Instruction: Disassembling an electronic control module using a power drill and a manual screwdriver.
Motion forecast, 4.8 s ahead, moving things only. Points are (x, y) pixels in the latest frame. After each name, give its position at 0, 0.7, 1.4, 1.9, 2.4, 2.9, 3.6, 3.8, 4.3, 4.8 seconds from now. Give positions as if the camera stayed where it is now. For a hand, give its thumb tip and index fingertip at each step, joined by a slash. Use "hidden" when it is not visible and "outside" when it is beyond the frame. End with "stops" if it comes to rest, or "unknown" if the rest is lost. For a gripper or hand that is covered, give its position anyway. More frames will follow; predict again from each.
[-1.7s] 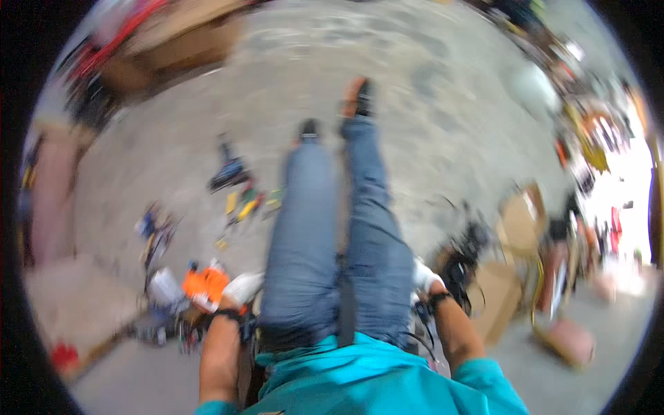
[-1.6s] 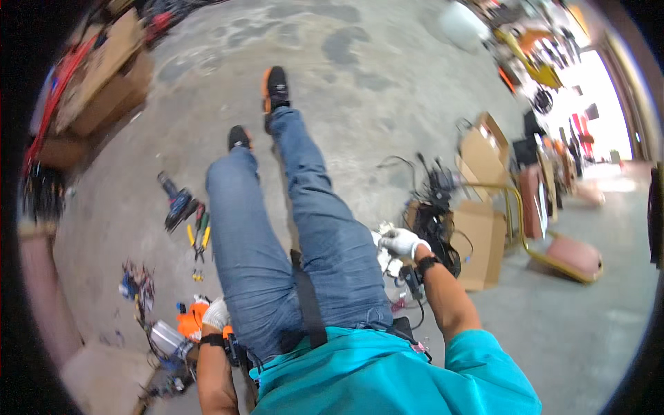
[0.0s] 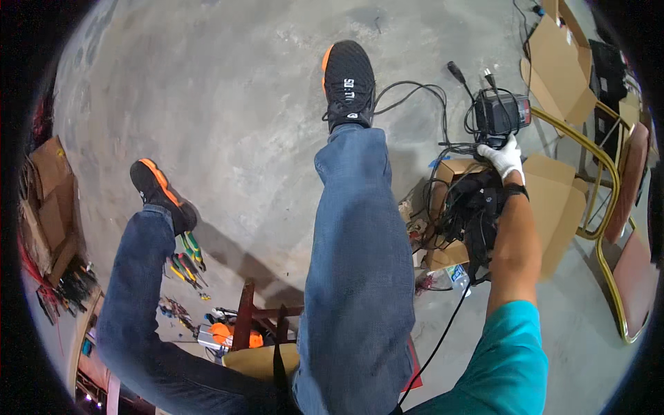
black and grey control module with cables: (493, 144) (526, 160) (605, 208) (138, 413) (178, 409) outside (201, 402) (202, 398) (212, 387) (212, 388)
left hand: (196, 347)/(199, 345) (199, 356)/(202, 348) (179, 352)/(181, 346) outside outside outside outside outside/(190, 412) outside/(214, 396) outside/(204, 380)
right hand: (479, 148)/(513, 134) (512, 162)/(530, 142) (628, 330)/(638, 261) unknown

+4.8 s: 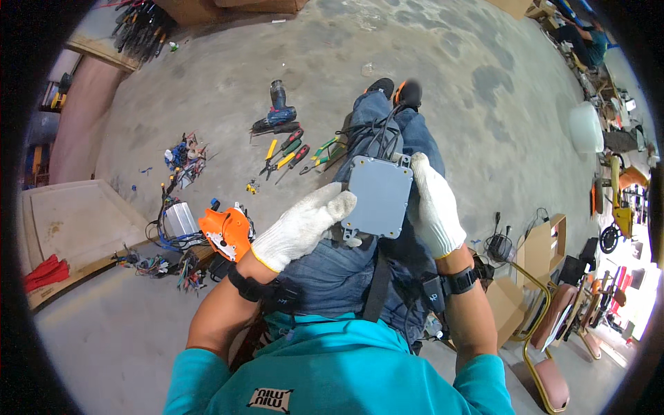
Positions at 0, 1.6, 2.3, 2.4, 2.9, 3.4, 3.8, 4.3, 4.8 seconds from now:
black and grey control module with cables: (378, 197) (366, 190) (379, 196) (384, 196) (383, 195) (379, 203) (378, 201) (403, 194) (373, 154)
left hand: (347, 194)/(345, 193) (340, 177)/(347, 181) (370, 204)/(368, 190) (379, 216)/(375, 190) (390, 192)/(374, 163) (371, 138)/(403, 146) (365, 135)/(405, 154) (420, 188)/(419, 167) (344, 98)/(377, 110)
right hand: (418, 156)/(394, 162) (417, 167)/(398, 165) (404, 175)/(391, 172) (392, 178)/(401, 166) (403, 162)/(405, 159) (392, 158)/(399, 149) (377, 160)/(404, 135) (420, 145)/(419, 131) (385, 171)/(390, 156)

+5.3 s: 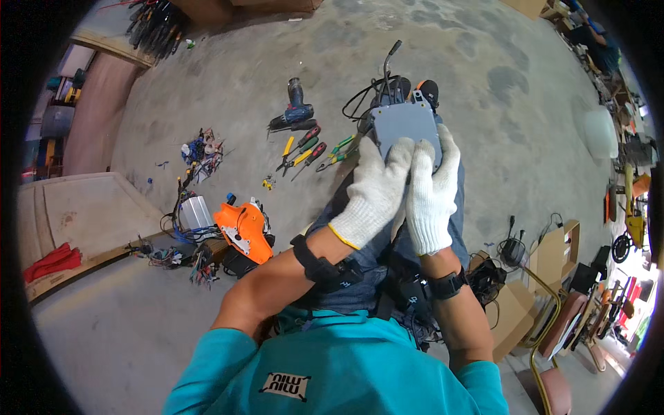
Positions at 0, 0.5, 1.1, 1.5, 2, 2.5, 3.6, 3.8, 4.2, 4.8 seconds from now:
black and grey control module with cables: (406, 135) (451, 172) (458, 176) (479, 158) (424, 158) (404, 172) hidden hidden hidden (400, 152)
blue cordless power drill: (296, 110) (296, 110) (296, 110) (296, 110) (296, 110) (295, 110) (416, 160) (424, 187) (431, 148) (459, 152)
small metal driver bit: hidden hidden hidden hidden hidden hidden (395, 97) (384, 84) (333, 53) hidden
left hand: (401, 148)/(386, 142) (441, 212)/(410, 151) (276, 143)/(280, 142) (259, 161)/(252, 166) (290, 142)/(272, 129) (284, 133)/(279, 120) (424, 146)/(443, 108) (409, 100)/(437, 100) (350, 46)/(394, 52) (407, 129)/(412, 71)
right hand: (424, 147)/(442, 130) (472, 133)/(439, 143) (468, 148)/(450, 151) (494, 136)/(476, 133) (424, 134)/(428, 137) (403, 149)/(411, 144) (414, 184)/(410, 140) (448, 164)/(413, 135) (402, 191)/(387, 157) (457, 174)/(432, 145)

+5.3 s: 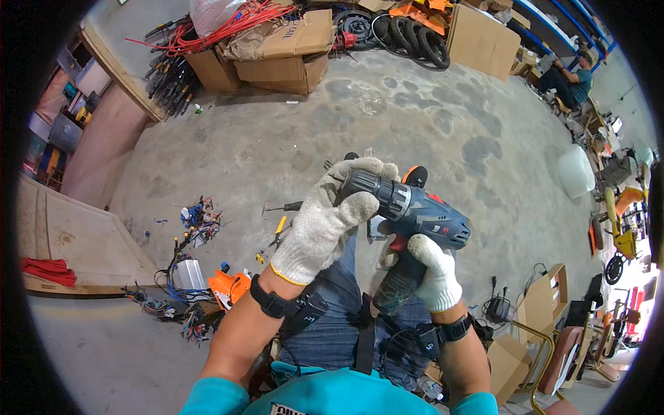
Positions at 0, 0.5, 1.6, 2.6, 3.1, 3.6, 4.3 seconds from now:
left hand: (373, 201)/(379, 164) (386, 204)/(395, 167) (354, 189)/(367, 175) (360, 189)/(371, 175) (361, 188)/(369, 176) (361, 197)/(369, 180) (355, 205)/(372, 171)
right hand: (415, 242)/(401, 223) (409, 265)/(398, 233) (401, 264)/(399, 237) (403, 264)/(402, 242) (408, 250)/(411, 232) (406, 260)/(405, 243) (406, 258)/(406, 242)

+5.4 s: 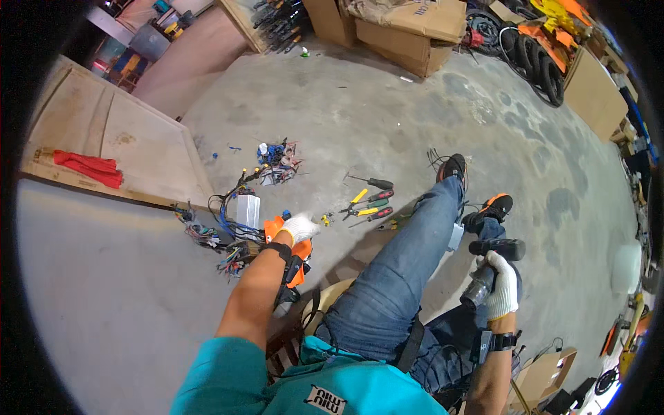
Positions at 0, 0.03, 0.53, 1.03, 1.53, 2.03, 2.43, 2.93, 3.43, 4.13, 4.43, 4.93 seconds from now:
blue cordless power drill: (491, 261) (491, 261) (461, 220) (431, 208) (420, 222) (394, 206) (411, 199) (481, 217) (481, 231) (490, 223) (544, 230) (556, 321)
small metal driver bit: (342, 87) (342, 87) (342, 87) (342, 87) (342, 87) (339, 89) hidden hidden hidden hidden hidden (575, 259)
left hand: (319, 228)/(311, 222) (318, 228)/(310, 222) (286, 127)/(291, 120) (303, 112)/(299, 109) (327, 93)/(325, 89) (335, 91)/(335, 89) (359, 111)/(360, 111) (387, 191)/(385, 197) (359, 193)/(355, 200) (352, 193)/(352, 199) (446, 155)/(447, 160) (577, 245)/(578, 240)
right hand: (493, 253)/(487, 252) (493, 253)/(486, 252) (450, 217)/(455, 218) (420, 214)/(435, 208) (410, 233)/(435, 224) (381, 208)/(409, 207) (400, 197)/(420, 201) (474, 219)/(481, 225) (479, 237)/(482, 237) (484, 229)/(487, 234) (536, 251)/(531, 240) (536, 355)/(540, 294)

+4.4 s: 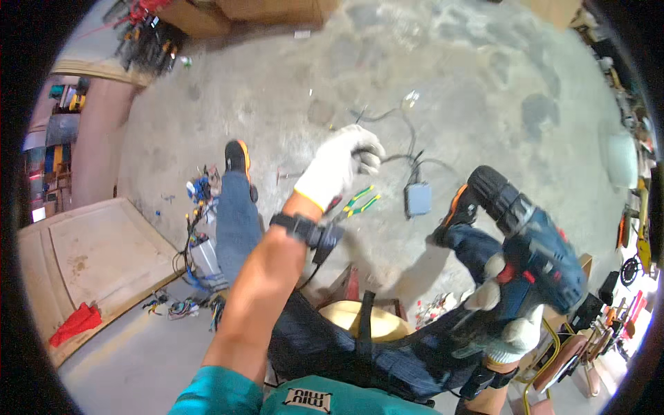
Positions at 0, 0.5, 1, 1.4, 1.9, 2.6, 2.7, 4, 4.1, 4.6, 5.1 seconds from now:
blue cordless power drill: (534, 252) (532, 387) (521, 389) (513, 386) (506, 344) (447, 359) (442, 360) (387, 321) (384, 320) (385, 313) (384, 314)
small metal driver bit: hidden outside hidden hidden hidden hidden hidden hidden hidden (374, 285) (375, 292)
left hand: (368, 137)/(373, 143) outside outside outside/(509, 414) (450, 412)/(471, 403) (429, 289)/(455, 308) (427, 288)/(453, 305) (363, 291)/(371, 283) (359, 292)/(367, 282) (360, 289)/(367, 275) (363, 296)/(369, 282)
right hand: (516, 312)/(515, 254) (506, 414)/(513, 368) (504, 413)/(497, 366) (498, 410)/(484, 362) (482, 379)/(482, 317) (397, 370)/(428, 339) (396, 370)/(429, 344) (374, 328)/(403, 303) (370, 328)/(398, 302) (374, 325)/(396, 291) (367, 327)/(392, 291)

